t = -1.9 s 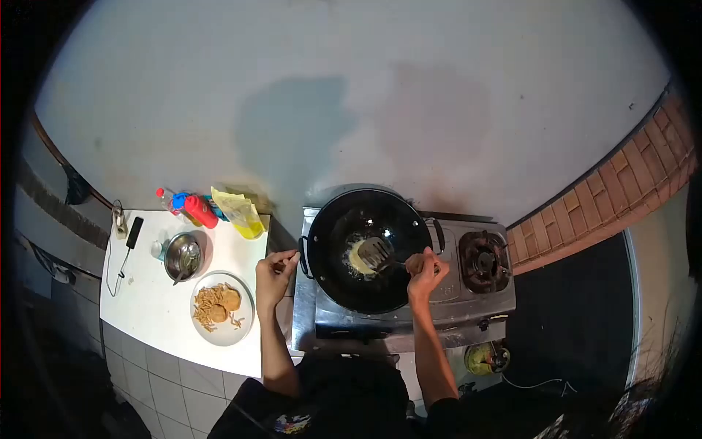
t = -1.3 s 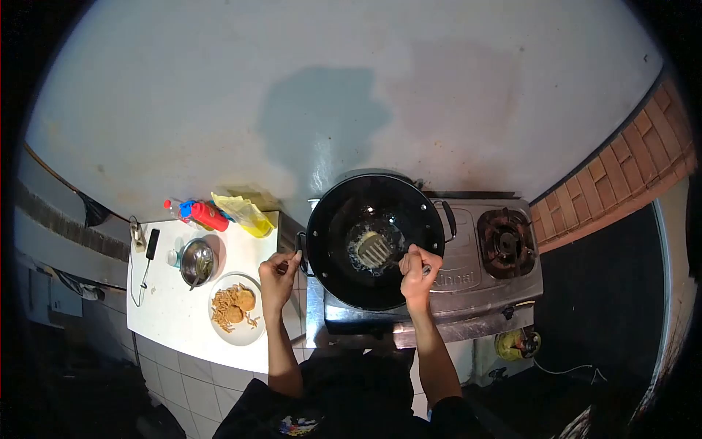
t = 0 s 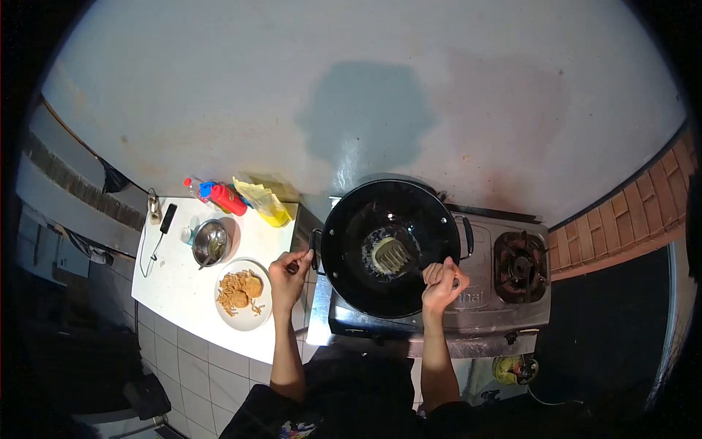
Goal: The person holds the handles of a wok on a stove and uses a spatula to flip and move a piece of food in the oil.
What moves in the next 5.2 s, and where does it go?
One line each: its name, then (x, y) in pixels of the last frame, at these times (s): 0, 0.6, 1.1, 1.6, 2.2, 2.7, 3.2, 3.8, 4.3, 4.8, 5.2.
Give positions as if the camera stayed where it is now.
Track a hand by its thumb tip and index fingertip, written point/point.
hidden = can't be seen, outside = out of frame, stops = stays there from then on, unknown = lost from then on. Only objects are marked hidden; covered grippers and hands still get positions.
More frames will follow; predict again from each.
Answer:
slotted spatula: (405, 261) (401, 261) (428, 263) (415, 265) (407, 268) (418, 271) (422, 268) (402, 266) (400, 265) stops
right hand: (446, 260)/(442, 283) (439, 254)/(434, 277) (448, 245)/(449, 266) (438, 234)/(438, 256) (436, 238)/(436, 261) (443, 245)/(444, 269) (456, 244)/(452, 269) (444, 258)/(439, 266) (438, 257)/(433, 282) stops

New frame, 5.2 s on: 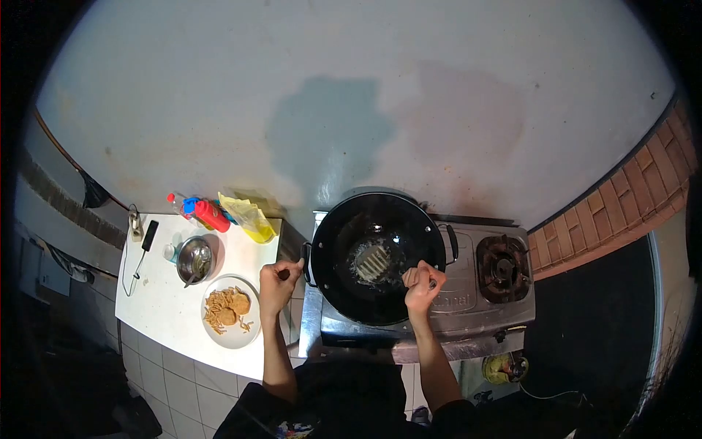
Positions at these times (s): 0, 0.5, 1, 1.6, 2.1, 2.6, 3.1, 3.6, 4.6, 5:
slotted spatula: (387, 270) (386, 273) (388, 271) (390, 270) (392, 270) (394, 268) (394, 269) (396, 273) (400, 269) (402, 272)
right hand: (422, 263)/(420, 284) (423, 265)/(422, 285) (422, 261)/(420, 284) (428, 263)/(423, 285) (423, 266)/(422, 284) (436, 259)/(433, 278) (425, 259)/(424, 280) (426, 261)/(422, 281) (428, 257)/(427, 279) (440, 253)/(437, 277)

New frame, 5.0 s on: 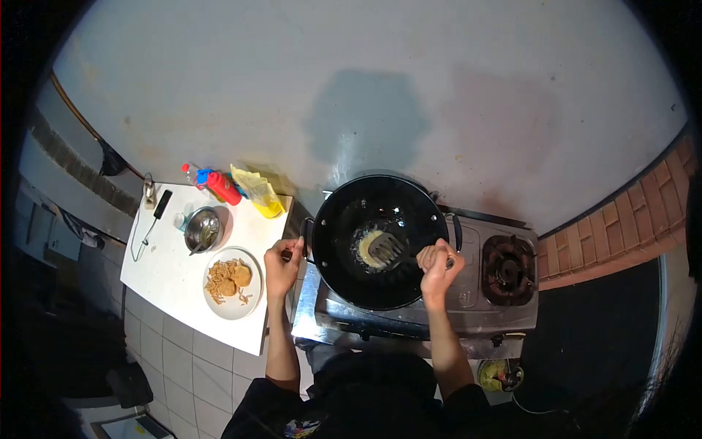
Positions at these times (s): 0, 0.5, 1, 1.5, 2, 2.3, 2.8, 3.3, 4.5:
slotted spatula: (399, 256) (385, 257) (387, 258) (389, 256) (390, 256) (397, 256) (421, 255) (405, 258) (402, 255)
right hand: (441, 240)/(434, 265) (424, 253)/(421, 273) (421, 251)/(418, 274) (425, 243)/(419, 268) (419, 248)/(417, 268) (429, 247)/(424, 267) (425, 229)/(431, 248) (429, 222)/(429, 245) (442, 233)/(440, 257)

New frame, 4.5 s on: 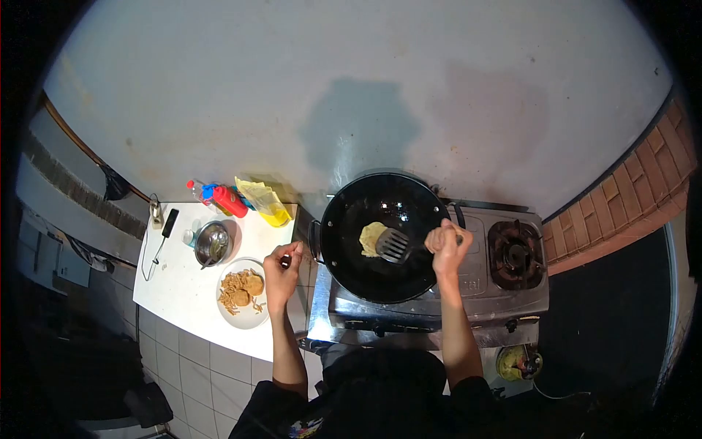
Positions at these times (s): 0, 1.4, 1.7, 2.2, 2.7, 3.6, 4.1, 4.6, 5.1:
slotted spatula: (408, 246) (396, 245) (404, 252) (398, 256) stops
right hand: (444, 220)/(445, 244) (417, 221)/(419, 242) (445, 226)/(441, 248) (428, 242)/(421, 260) (437, 231)/(431, 253) (425, 227)/(420, 244) (426, 229)/(420, 247) (427, 230)/(423, 251) (427, 232)/(426, 254)

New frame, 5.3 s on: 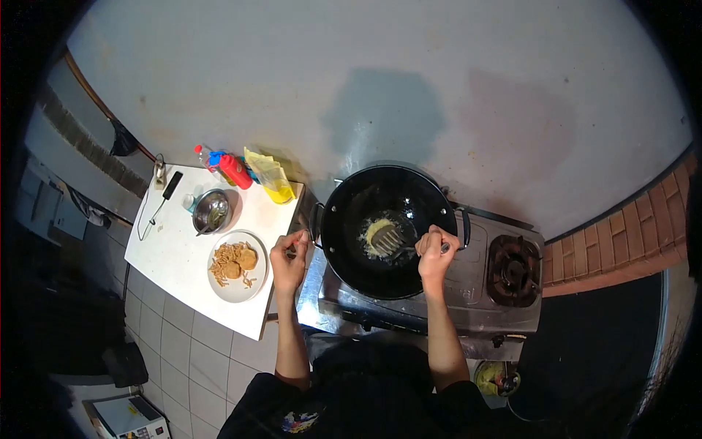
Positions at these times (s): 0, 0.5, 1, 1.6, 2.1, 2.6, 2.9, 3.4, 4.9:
right hand: (432, 227)/(430, 249) (427, 220)/(425, 242) (425, 222)/(423, 243) (437, 216)/(431, 239) (430, 216)/(427, 237) (445, 227)/(440, 250) (441, 234)/(438, 258) (443, 225)/(439, 248) (428, 214)/(427, 234)

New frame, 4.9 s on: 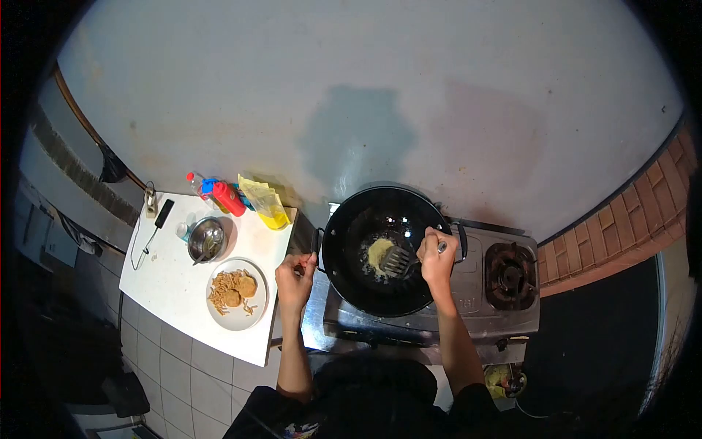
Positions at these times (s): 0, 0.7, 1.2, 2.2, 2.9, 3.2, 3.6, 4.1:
slotted spatula: (410, 261) (429, 262) (419, 259) (406, 260) (405, 264) (406, 266) (405, 263) (409, 272)
right hand: (427, 231)/(428, 251) (434, 230)/(439, 248) (432, 225)/(433, 247) (432, 232)/(430, 255) (437, 244)/(437, 266) (434, 248)/(434, 270) (442, 254)/(441, 274) (454, 259)/(440, 277)

